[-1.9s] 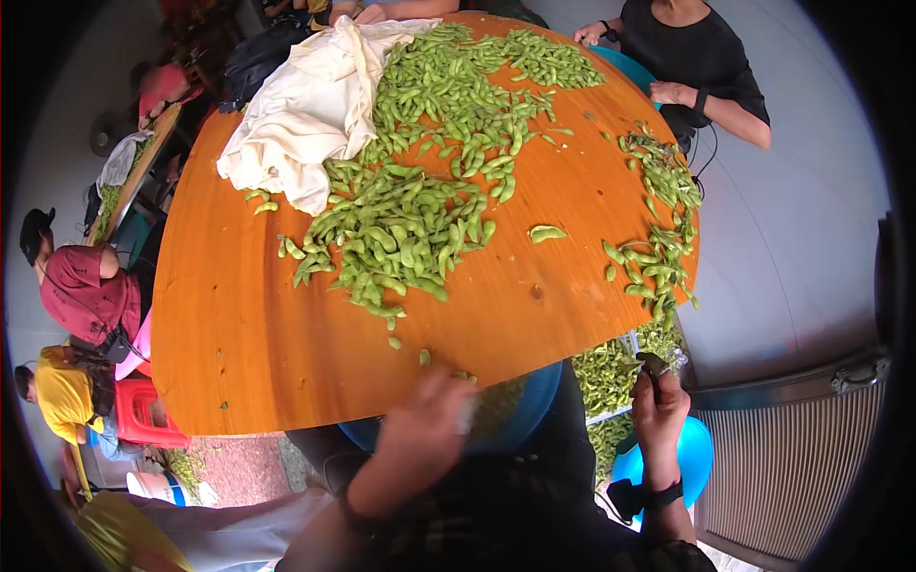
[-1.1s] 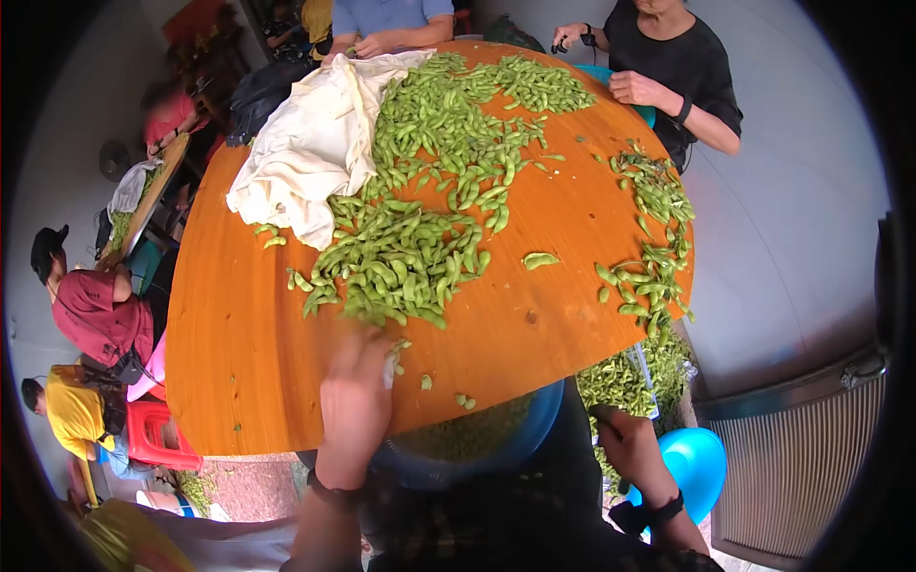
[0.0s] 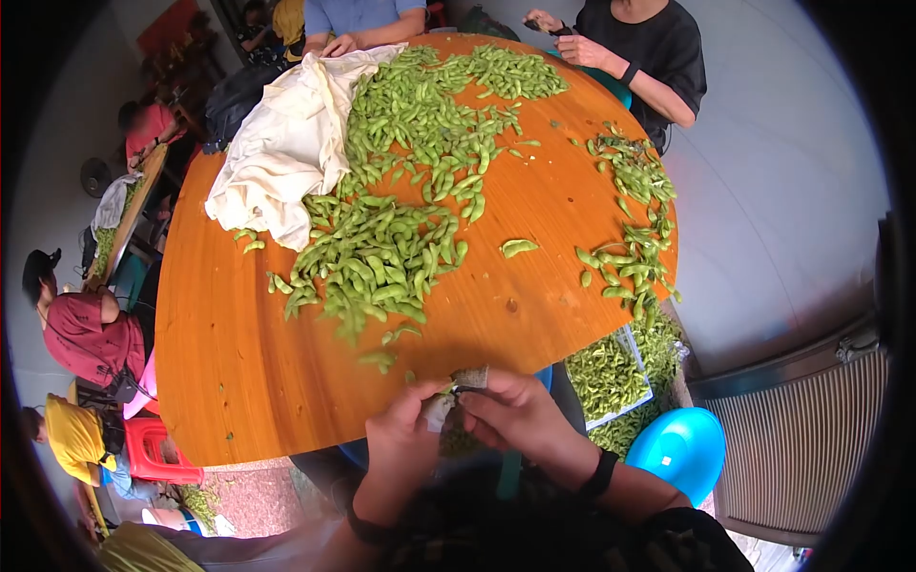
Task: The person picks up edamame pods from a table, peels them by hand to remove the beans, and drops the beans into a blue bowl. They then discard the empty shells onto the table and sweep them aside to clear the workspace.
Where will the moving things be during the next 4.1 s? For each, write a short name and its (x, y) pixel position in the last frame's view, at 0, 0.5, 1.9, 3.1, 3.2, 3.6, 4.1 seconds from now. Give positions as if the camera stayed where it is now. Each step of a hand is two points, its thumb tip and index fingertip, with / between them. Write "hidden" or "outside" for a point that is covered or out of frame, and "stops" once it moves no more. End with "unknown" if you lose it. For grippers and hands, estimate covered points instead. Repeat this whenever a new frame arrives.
small knife with teal handle: (484, 396) (483, 393) (481, 419) (476, 411) (484, 410) (616, 373) (496, 404)
green edamame pod: (449, 388) (446, 389) (441, 403) (451, 408) (452, 413) hidden hidden
left hand: (436, 406)/(441, 385) (443, 410)/(433, 386) (438, 420)/(437, 409) (447, 427)/(449, 390) (455, 434)/(454, 397) (365, 377)/(368, 358) (449, 418)/(458, 375)
right hand: (464, 399)/(452, 399) (465, 398)/(453, 398) (469, 421)/(458, 420) (457, 416)/(468, 408) (465, 413)/(480, 409) (611, 383)/(614, 369) (484, 404)/(473, 411)

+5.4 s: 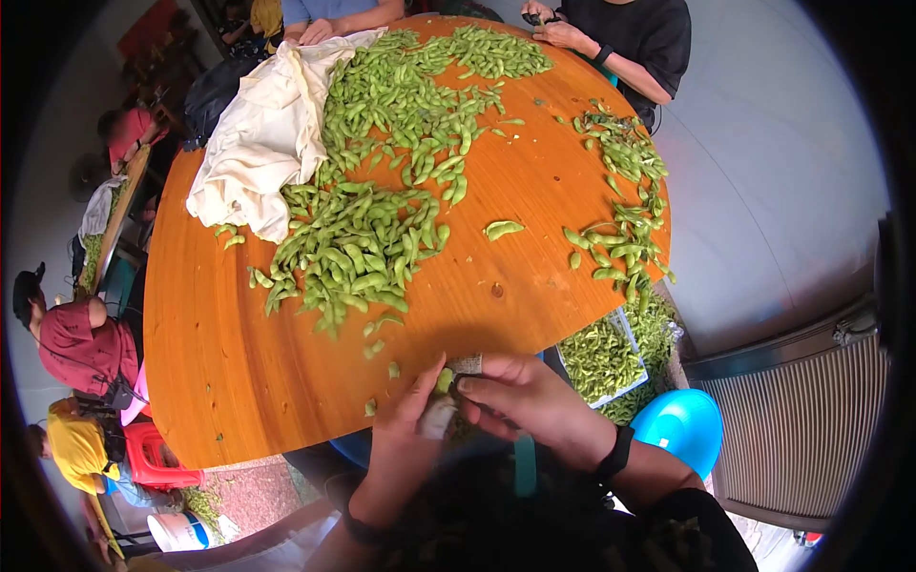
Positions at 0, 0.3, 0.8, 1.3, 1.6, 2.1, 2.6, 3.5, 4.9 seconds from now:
small knife with teal handle: (484, 396) (472, 400) (479, 399) (465, 409) (473, 407) (484, 392) (481, 402) (591, 382) (541, 382)
green edamame pod: (445, 380) (440, 387) (435, 395) (432, 403) (442, 402) (448, 395) (435, 392) (558, 380) hidden
left hand: (440, 405)/(442, 359) (431, 405)/(433, 363) (427, 401)/(432, 368) (434, 408)/(436, 383) (424, 404)/(428, 389) (401, 409)/(410, 393) (412, 409)/(400, 386) (372, 363)/(369, 345) (382, 314)/(387, 301)
right hand: (463, 385)/(460, 400) (454, 399)/(453, 413) (458, 393)/(453, 407) (456, 410)/(448, 417) (458, 413)/(448, 411) (458, 401)/(457, 389) (458, 405)/(476, 403) (585, 393)/(586, 384) (534, 397)/(509, 375)

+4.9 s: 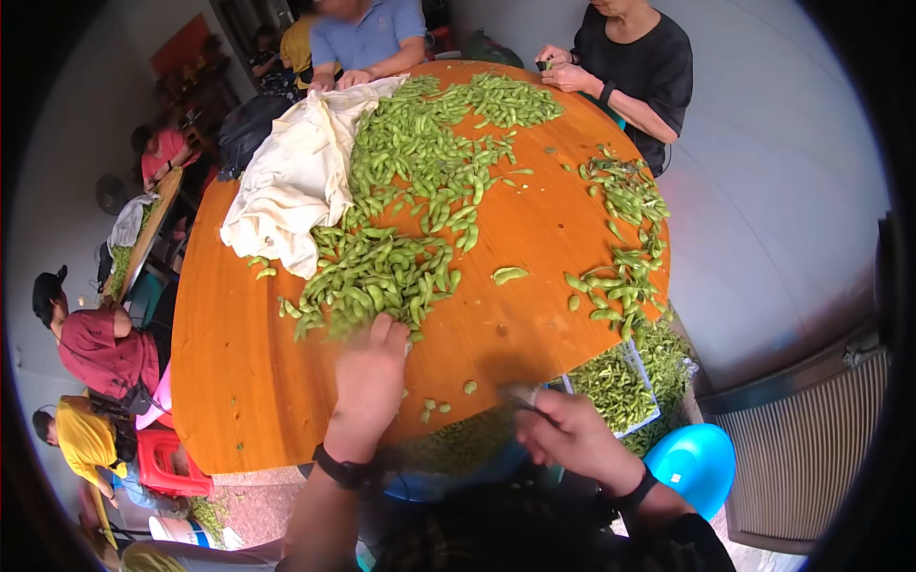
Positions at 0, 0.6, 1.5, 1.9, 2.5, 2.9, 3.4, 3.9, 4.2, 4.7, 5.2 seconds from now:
small knife with teal handle: (532, 410) (464, 384) (455, 406) (457, 409) (445, 406) (437, 414) (431, 411) (469, 382) (517, 349) (470, 431) (460, 438)
long green edamame pod: hidden (433, 367) (424, 391) (422, 391) (421, 394) (410, 408) (409, 408) (447, 370) (491, 345) stops
left hand: (397, 347)/(402, 335) (423, 387)/(430, 350) (417, 412)/(425, 372) (416, 405)/(424, 373) (416, 410)/(417, 378) (397, 411)/(415, 388) (391, 407)/(412, 402) (389, 425)/(403, 409) (429, 426)/(436, 404) (429, 424)/(442, 404) (425, 429)/(431, 413)
right hand: (525, 424)/(504, 403) (453, 386)/(444, 395) (442, 396)/(432, 404) (438, 394)/(429, 400) (431, 403)/(420, 407) (425, 416)/(409, 412) (424, 410)/(408, 410) (465, 377)/(447, 372) (511, 352)/(505, 356) (461, 432)/(452, 438) (445, 444)/(438, 446)

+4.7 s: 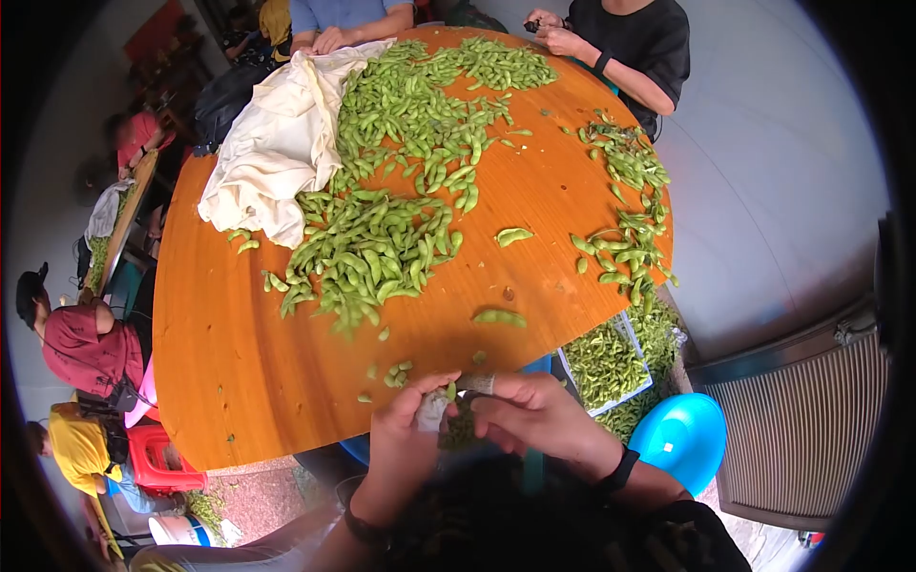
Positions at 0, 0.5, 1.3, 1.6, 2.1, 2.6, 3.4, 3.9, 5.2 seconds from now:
small knife with teal handle: (487, 405) (477, 413) (473, 411) (468, 379) (477, 400) (470, 385) (597, 298) (546, 352) (603, 373)
long green edamame pod: (499, 316) (499, 316) (499, 316) (499, 316) (499, 316) (499, 316) (499, 316) (503, 344) hidden
short green edamame pod: (451, 390) (445, 400) (438, 371) (434, 356) (425, 362) (435, 366) (572, 282) (554, 292) (554, 292)
left hand: (440, 400)/(454, 376) (435, 406)/(442, 387) (428, 429)/(427, 378) (420, 385)/(422, 337) (412, 379)/(430, 336) (413, 399)/(421, 347) (466, 344)/(480, 313) (468, 366)/(484, 339) (426, 369)/(425, 340)
right hand: (478, 407)/(467, 414) (460, 421)/(452, 423) (456, 416)/(447, 411) (453, 388)/(434, 377) (451, 379)/(441, 383) (448, 391)/(434, 392) (588, 306)/(583, 287) (521, 356)/(520, 354) (602, 386)/(595, 367)

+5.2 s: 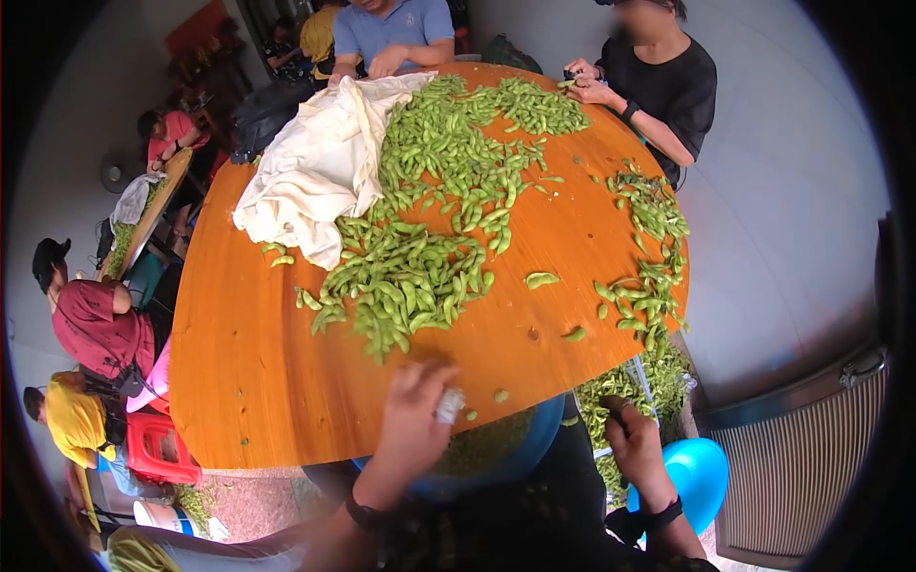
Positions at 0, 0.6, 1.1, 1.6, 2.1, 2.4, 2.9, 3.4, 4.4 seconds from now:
small knife with teal handle: (614, 412) (555, 412) (514, 398) (505, 401) (502, 402) (492, 406) (493, 403) (492, 409) (495, 411)
green edamame pod: hidden hidden (480, 381) (478, 390) (461, 386) (454, 395) (453, 393) (454, 393) (446, 395)
left hand: (451, 397)/(453, 370) (429, 353)/(441, 327) (467, 400)/(481, 356) (455, 408)/(478, 367) (445, 397)/(459, 377) (436, 388)/(450, 385) (436, 394)/(452, 384) stops
right hand: (612, 425)/(606, 406) (543, 419)/(526, 395) (499, 400)/(487, 405) (491, 403)/(478, 399) (486, 399)/(477, 400) (477, 406)/(463, 399) (472, 407)/(462, 393) (476, 411)/(464, 394) (480, 413)/(464, 398)

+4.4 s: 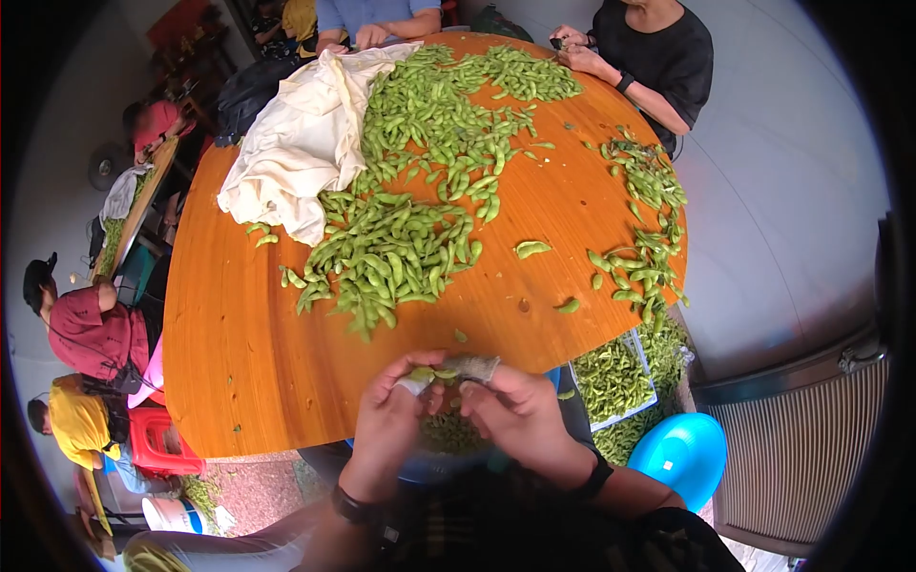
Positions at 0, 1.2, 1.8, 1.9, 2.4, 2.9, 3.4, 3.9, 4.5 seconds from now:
small knife with teal handle: (484, 389) (508, 347) (500, 371) (501, 377) (514, 397) (488, 378) (481, 394) (496, 425) (487, 422)
green edamame pod: hidden (470, 338) (470, 360) (470, 365) (459, 367) (457, 367) (464, 375) (450, 387) (453, 391)
left hand: (419, 375)/(440, 355) (455, 364)/(470, 320) (455, 379)/(467, 342) (457, 381)/(470, 344) (446, 371)/(460, 344) (448, 389)/(460, 356) (441, 409)/(454, 355) (433, 406)/(445, 372) (425, 410)/(440, 367)
right hand: (468, 392)/(451, 376) (501, 351)/(482, 343) (488, 370)/(478, 378) (490, 367)/(479, 379) (488, 369)/(472, 379) (482, 378)/(468, 376) (474, 393)/(472, 406) (471, 396)/(459, 405) (468, 403)/(464, 413)

